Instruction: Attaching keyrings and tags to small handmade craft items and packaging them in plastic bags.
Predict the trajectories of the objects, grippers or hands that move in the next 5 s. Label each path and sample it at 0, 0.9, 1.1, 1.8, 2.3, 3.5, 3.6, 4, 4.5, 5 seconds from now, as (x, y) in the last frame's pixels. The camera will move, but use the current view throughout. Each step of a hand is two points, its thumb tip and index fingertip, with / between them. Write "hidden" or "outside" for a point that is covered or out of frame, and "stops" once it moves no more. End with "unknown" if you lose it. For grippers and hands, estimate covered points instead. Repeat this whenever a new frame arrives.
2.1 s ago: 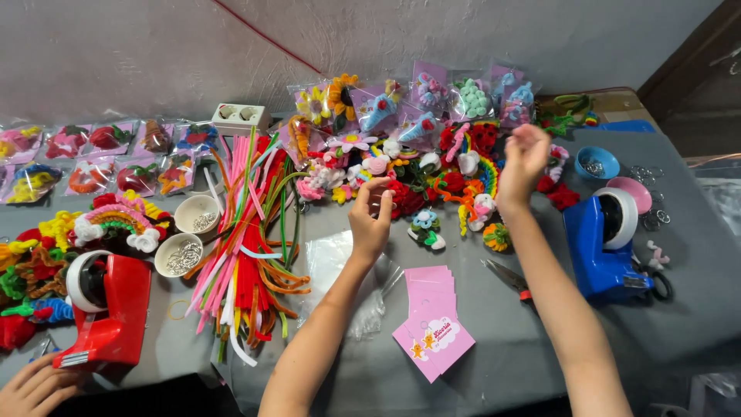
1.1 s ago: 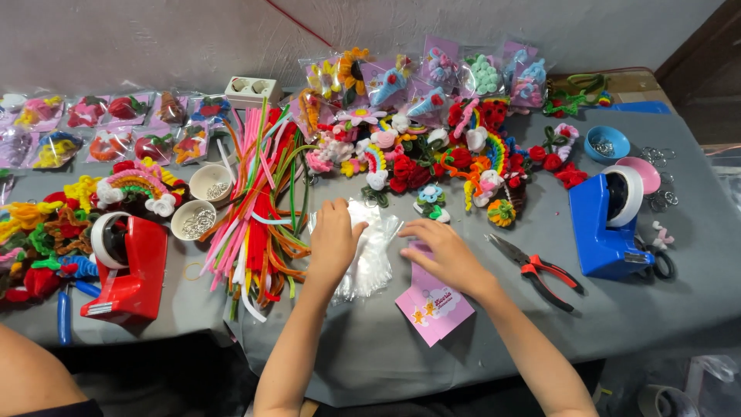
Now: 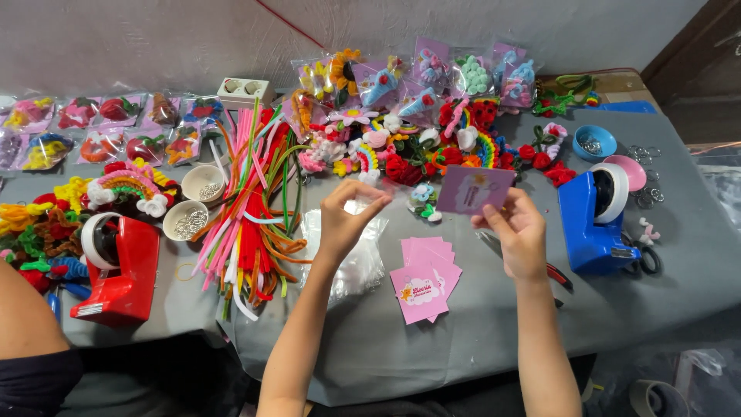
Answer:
pink logo card: (476, 191) (442, 206) (417, 219) (401, 267) (383, 241) stops
clear plastic bag: (368, 214) (385, 214) (394, 224) (399, 259) (381, 237) stops
red pipe-cleaner strawberry: hidden hidden hidden hidden hidden hidden hidden (449, 167) (440, 158) (448, 142)
pipe-cleaner cherries with green bow: (440, 156) (440, 156) (440, 156) (440, 156) (440, 156) (431, 129) (426, 134) (433, 147) (415, 150) (415, 150)
left hand: (393, 200)/(384, 195) (400, 214)/(392, 211) (410, 223)/(405, 219) (418, 238)/(416, 229) (372, 209)/(370, 206) (379, 212)/(376, 205) stops
right hand: (487, 205)/(490, 191) (463, 213)/(464, 203) (444, 216)/(432, 203) (425, 217)/(417, 249) (452, 149)/(449, 143) (461, 123)/(447, 119) (458, 129)/(444, 131) (446, 133)/(446, 142) (443, 165)/(435, 147) (458, 139)/(462, 125)

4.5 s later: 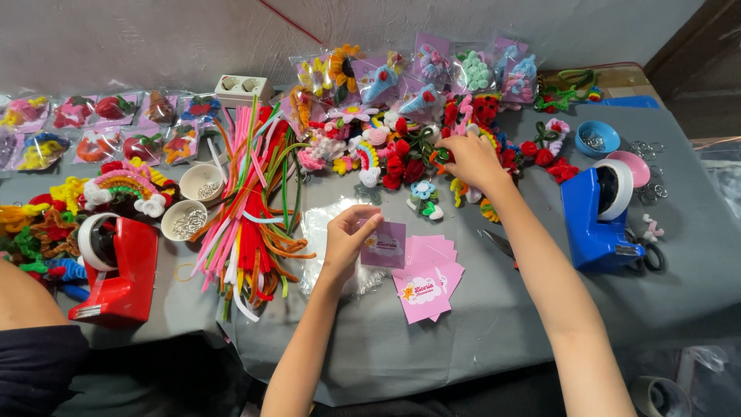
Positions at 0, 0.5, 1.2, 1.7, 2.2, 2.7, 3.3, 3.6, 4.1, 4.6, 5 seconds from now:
pink logo card: (383, 244) (384, 245) (382, 245) (383, 246) (384, 249) (385, 250) (388, 253) (390, 253) (397, 271) (403, 280) (408, 279)
clear plastic bag: (383, 239) (384, 239) (383, 239) (385, 240) (386, 243) (387, 244) (389, 247) (392, 249) (400, 262) (405, 269) (408, 269)
red pipe-cleaner strawberry: (442, 158) (450, 142) (414, 189) (417, 201) (405, 184) (395, 191) (407, 209) (401, 215) (408, 234) (409, 249) (405, 269)
left hand: (384, 216)/(381, 208) (384, 216)/(380, 209) (389, 224)/(379, 209) (392, 225)/(382, 209) (396, 229)/(386, 212) (396, 230)/(388, 214) (399, 231)/(392, 214) (399, 231)/(392, 212) (400, 221)/(410, 220) (402, 222)/(414, 221) (399, 220)/(413, 214)
right hand: (446, 165)/(437, 147) (461, 139)/(464, 125) (436, 184)/(420, 174) (438, 193)/(413, 199) (435, 180)/(421, 193) (426, 189)/(409, 207) (431, 198)/(416, 207) (423, 216)/(408, 200) (420, 223)/(416, 217) (425, 240)/(418, 231) (419, 256)/(417, 249)

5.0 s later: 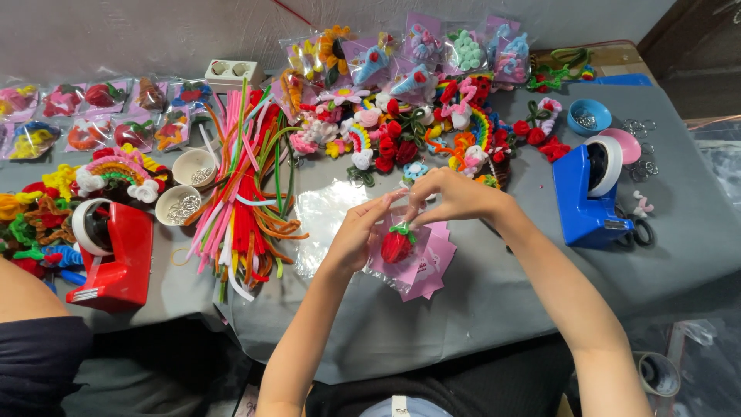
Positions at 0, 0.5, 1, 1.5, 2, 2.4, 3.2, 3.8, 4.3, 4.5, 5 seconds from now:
pink logo card: (399, 253) (404, 247) (410, 245) (412, 241) (414, 212) (422, 208) (429, 225) (436, 195) (431, 216) (428, 219) (427, 221)
clear plastic bag: (399, 243) (404, 238) (410, 239) (412, 232) (415, 203) (421, 195) (429, 222) (429, 191) (430, 216) stops
red pipe-cleaner strawberry: (397, 243) (403, 250) (409, 249) (411, 244) (417, 219) (421, 211) (427, 233) hidden hidden hidden hidden
left hand: (390, 195)/(404, 190) (391, 203)/(396, 186) (391, 198)/(412, 194) (420, 215)/(417, 204) (393, 188)/(385, 168) (398, 192)/(393, 174) (406, 193)/(407, 191) (405, 197)/(402, 182) (413, 223)/(409, 198) (405, 227)/(403, 200) (403, 229)/(406, 202)
right hand: (410, 229)/(408, 223) (418, 211)/(425, 213) (427, 211)/(436, 211) (429, 181)/(441, 191) (439, 178)/(453, 161) (452, 184)/(452, 174) (450, 194)/(451, 187) (438, 207)/(429, 205) (420, 243)/(421, 231) (550, 195)/(547, 190) (613, 206)/(608, 210)

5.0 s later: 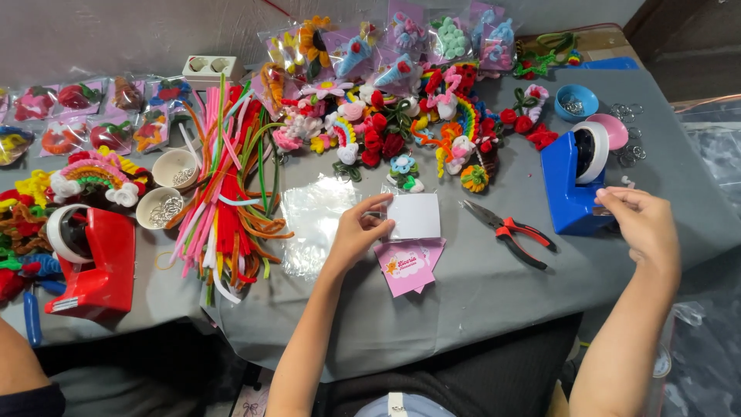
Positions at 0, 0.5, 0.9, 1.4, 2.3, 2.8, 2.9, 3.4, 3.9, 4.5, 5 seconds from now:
pink logo card: (415, 215) (413, 215) (414, 215) (413, 218) (401, 217) (402, 216) (401, 215) (399, 209) (407, 202) (396, 209) (523, 63)
clear plastic bag: (413, 214) (411, 214) (413, 214) (412, 216) (401, 216) (402, 215) (401, 214) (399, 206) (406, 198) (394, 207) (519, 64)
red pipe-cleaner strawberry: hidden hidden hidden hidden hidden hidden hidden hidden hidden (389, 221) (507, 76)
piece of clear tape: hidden (605, 209) (599, 214) (588, 223) (395, 208) (398, 205) (396, 205) hidden hidden hidden hidden
left hand: (390, 224)/(392, 197) (389, 224)/(390, 199) (390, 224)/(390, 198) (392, 224)/(393, 197) (393, 225)/(387, 194) (393, 220)/(387, 190) (388, 213)/(386, 190) (383, 212)/(379, 192) (382, 203)/(374, 187) (371, 198)/(378, 182) (351, 236)/(347, 215)
right hand: (601, 194)/(596, 198) (614, 220)/(605, 227) (601, 218)/(593, 223) (587, 226)/(581, 231) (402, 223)/(391, 182) (396, 213)/(404, 178) (392, 213)/(405, 180) (389, 211)/(420, 182) (405, 217)/(415, 180) (420, 228)/(430, 187) (516, 90)/(534, 68)

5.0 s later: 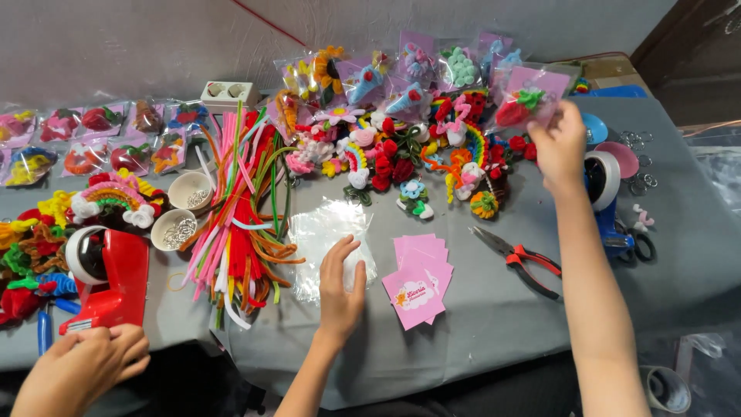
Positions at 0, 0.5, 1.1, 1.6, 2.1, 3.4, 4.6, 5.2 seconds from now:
pink logo card: (533, 96) (510, 88) stops
clear plastic bag: (528, 97) (508, 89) stops
red pipe-cleaner strawberry: (516, 109) (501, 96) stops
clear plastic bag: hidden hidden hidden (339, 237) (338, 238) (388, 218) (388, 218) (374, 226)
pink logo card: (413, 297) (413, 297) (413, 297) (436, 248) (435, 248) (441, 251) (436, 243) (436, 253)
stack of pink logo cards: (423, 270) (423, 270) (423, 270) (421, 254) (420, 254) (425, 259) (421, 253) (422, 260)
left hand: (361, 264)/(357, 243) (365, 270)/(358, 251) (364, 265)/(357, 250) (368, 255)/(325, 223) (359, 247)/(329, 229) (53, 201)/(50, 192) (116, 163)/(120, 169) (372, 235)/(335, 210)
right hand: (525, 121)/(543, 100) (513, 104)/(517, 105) (430, 207)/(442, 173) (407, 294)/(405, 253) (408, 288)/(412, 242) (391, 237)/(413, 198) (396, 250)/(406, 221) (419, 244)/(415, 233)

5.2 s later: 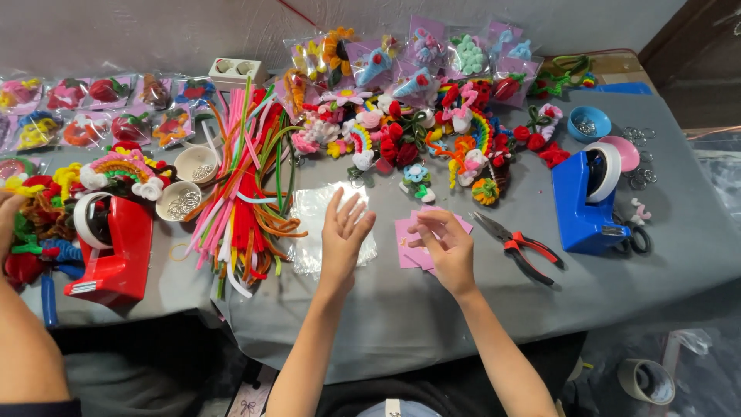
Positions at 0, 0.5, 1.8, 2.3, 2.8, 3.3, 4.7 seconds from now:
clear plastic bag: (376, 208) (361, 211) (362, 219) (363, 225) (341, 221) (373, 234) (401, 252)
pink logo card: (440, 236) (440, 236) (440, 236) (440, 236) (437, 235) (452, 226) (406, 258)
left hand: (375, 215)/(339, 190) (355, 203)/(347, 203) (368, 240)/(366, 220) (370, 256)/(364, 239) (319, 218)/(311, 213) (382, 233)/(369, 216) (411, 259)/(408, 233)
right hand: (420, 227)/(416, 216) (442, 232)/(443, 221) (463, 238)/(463, 226) (463, 239)/(461, 231) (430, 246)/(456, 227) (461, 226)/(467, 219) (426, 240)/(432, 242)

